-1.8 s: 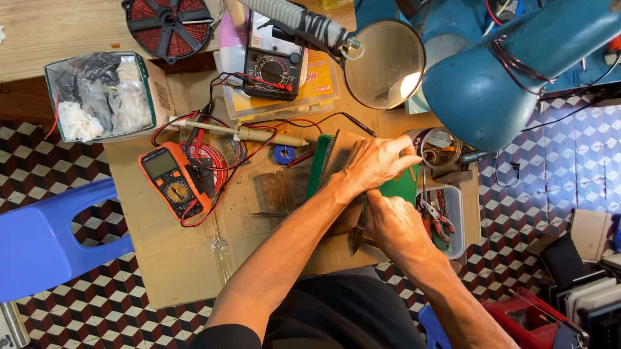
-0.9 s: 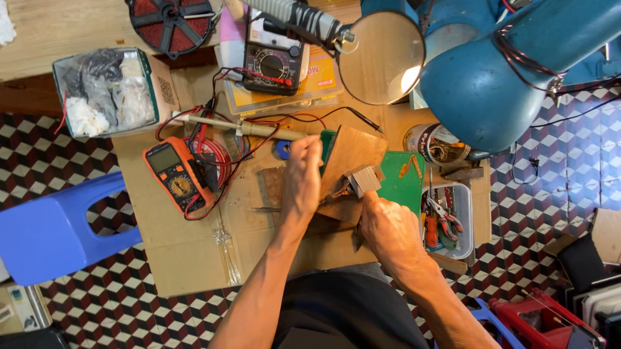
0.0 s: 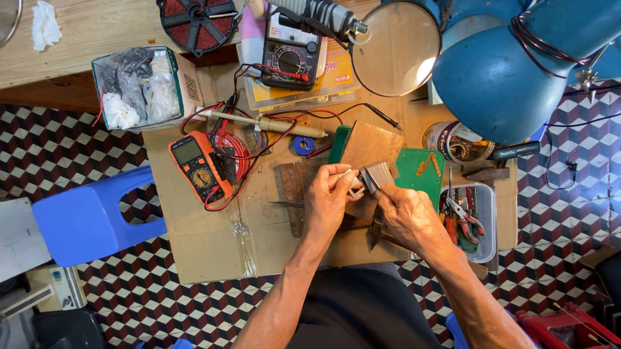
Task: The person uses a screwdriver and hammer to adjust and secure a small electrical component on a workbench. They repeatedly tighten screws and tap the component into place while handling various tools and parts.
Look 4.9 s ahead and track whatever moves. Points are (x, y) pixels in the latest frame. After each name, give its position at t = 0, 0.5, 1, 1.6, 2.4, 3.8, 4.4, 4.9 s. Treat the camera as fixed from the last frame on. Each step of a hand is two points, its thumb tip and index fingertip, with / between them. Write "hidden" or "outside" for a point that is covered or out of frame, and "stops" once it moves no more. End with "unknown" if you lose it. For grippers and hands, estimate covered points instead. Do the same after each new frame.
orange-handled screwdriver: (376, 191) (380, 189) (378, 202) (402, 263) stops
E-shaped metal lamination: (353, 186) (361, 182) (362, 191) hidden hidden (426, 264) (404, 236) (415, 209)
left hand: (351, 174)/(349, 168) (361, 180)/(354, 172) (361, 198)/(356, 196) (309, 289)/(303, 286) (331, 292)/(340, 269) (436, 285)/(418, 250) (426, 264)/(416, 228) (418, 222)/(415, 191)
right hand: (380, 192)/(383, 200) (381, 194)/(385, 203) (376, 207)/(388, 206) (304, 293)/(300, 272) (388, 276)/(388, 269) (445, 200)/(454, 194) (462, 222)/(473, 217) (538, 273)/(515, 248)

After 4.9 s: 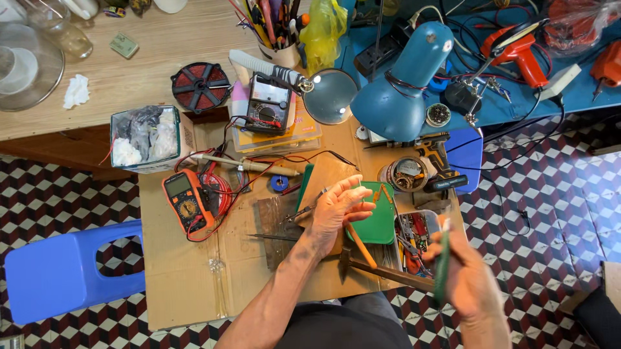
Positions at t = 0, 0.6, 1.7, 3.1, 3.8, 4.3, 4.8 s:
E-shaped metal lamination: (356, 184) (364, 166) (366, 166) (366, 165) (369, 175) (304, 186) (302, 204)
green utility knife: (442, 264) (396, 239) (386, 231) (386, 230) (397, 240) (389, 252) (417, 243)
left hand: (359, 191)/(360, 180) (367, 179)/(364, 160) (367, 177)/(365, 161) (366, 177)/(364, 160) (365, 186)/(366, 168) (298, 189)/(307, 188) (297, 213)/(308, 219)
right hand: (458, 233)/(443, 223) (395, 189)/(381, 178) (386, 177)/(371, 165) (383, 178)/(371, 166) (392, 184)/(375, 176) (383, 215)/(374, 218) (405, 233)/(417, 219)

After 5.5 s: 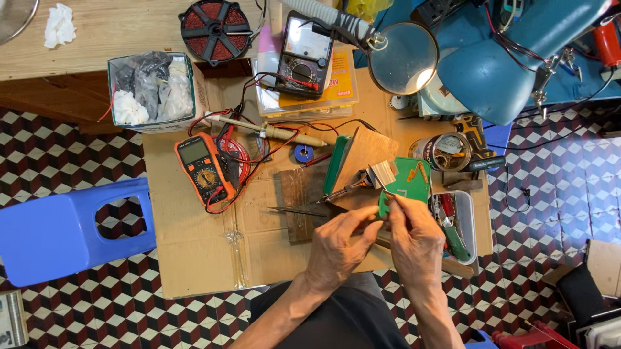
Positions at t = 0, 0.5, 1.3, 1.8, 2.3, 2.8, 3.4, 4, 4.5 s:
orange-handled screwdriver: (381, 192) (382, 176) (379, 177) (381, 177) (380, 178) stops
E-shaped metal lamination: (361, 176) (367, 172) (370, 165) (372, 166) (373, 166) (340, 165) (348, 176) hidden hidden
light brown wooden block: (365, 165) (365, 165) (365, 165) (365, 165) (365, 165) (365, 165) (365, 165) (372, 151) (372, 151)
left hand: (380, 224)/(375, 207) (372, 195)/(360, 163) (378, 178)/(362, 154) (380, 178)/(366, 154) (380, 180)/(365, 155) (343, 171)/(335, 152) (364, 162)/(362, 162) (379, 184)/(368, 159) (378, 185)/(369, 159)
right hand: (392, 207)/(390, 194) (383, 183)/(388, 168) (385, 189)/(383, 166) (386, 189)/(384, 165) (386, 194)/(385, 169) (385, 185)/(384, 163) (383, 181)/(381, 163) (381, 190)/(382, 161) (382, 190)/(383, 163)

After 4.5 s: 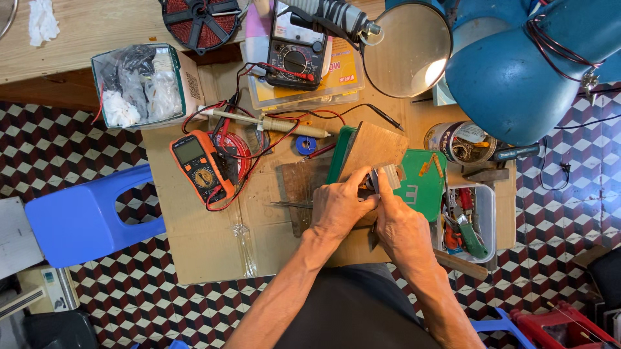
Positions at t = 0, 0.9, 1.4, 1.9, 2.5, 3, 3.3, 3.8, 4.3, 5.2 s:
left hand: (378, 196)/(369, 168) (378, 194)/(371, 169) (377, 195)/(370, 169) (376, 193)/(371, 167) (374, 196)/(367, 172) (378, 197)/(360, 179) (375, 198)/(363, 178) (377, 196)/(360, 180) (380, 198)/(359, 182) (355, 187)/(352, 173)
right hand: (382, 204)/(384, 173) (381, 202)/(386, 176) (386, 208)/(387, 178) (384, 211)/(388, 181) (384, 210)/(389, 196) (392, 210)/(392, 202) stops

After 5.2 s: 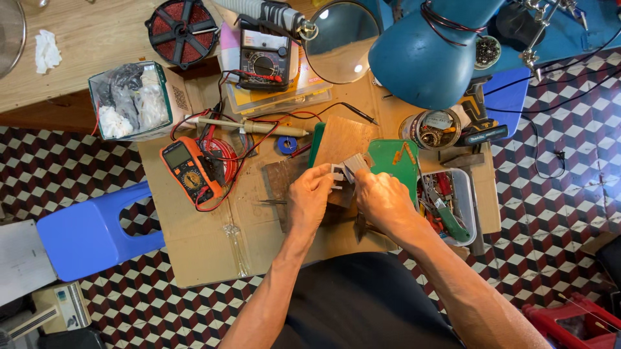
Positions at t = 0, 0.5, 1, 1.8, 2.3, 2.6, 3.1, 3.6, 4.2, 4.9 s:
E-shaped metal lamination: (338, 175) (340, 175) (345, 176) (348, 173) (351, 172) (349, 172) hidden hidden hidden hidden
left hand: (332, 175)/(329, 165) (334, 167)/(332, 167) (340, 163)/(337, 166) (351, 152)/(344, 157) (350, 155)/(350, 156) (346, 176)/(343, 149) (360, 178)/(346, 152) (358, 180)/(347, 151) (356, 190)/(347, 152) (360, 189)/(341, 149)

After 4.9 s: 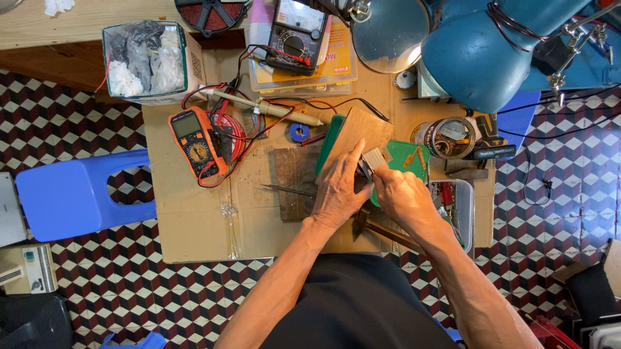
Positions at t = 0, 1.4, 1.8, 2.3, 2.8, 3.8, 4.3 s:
left hand: (369, 185)/(359, 140) (368, 175)/(356, 153) stops
right hand: (376, 176)/(379, 182) (384, 195)/(379, 169) (383, 191)/(378, 172) (384, 190)/(376, 172) (384, 190)/(376, 171) (381, 190)/(384, 194) (380, 187)/(384, 193)

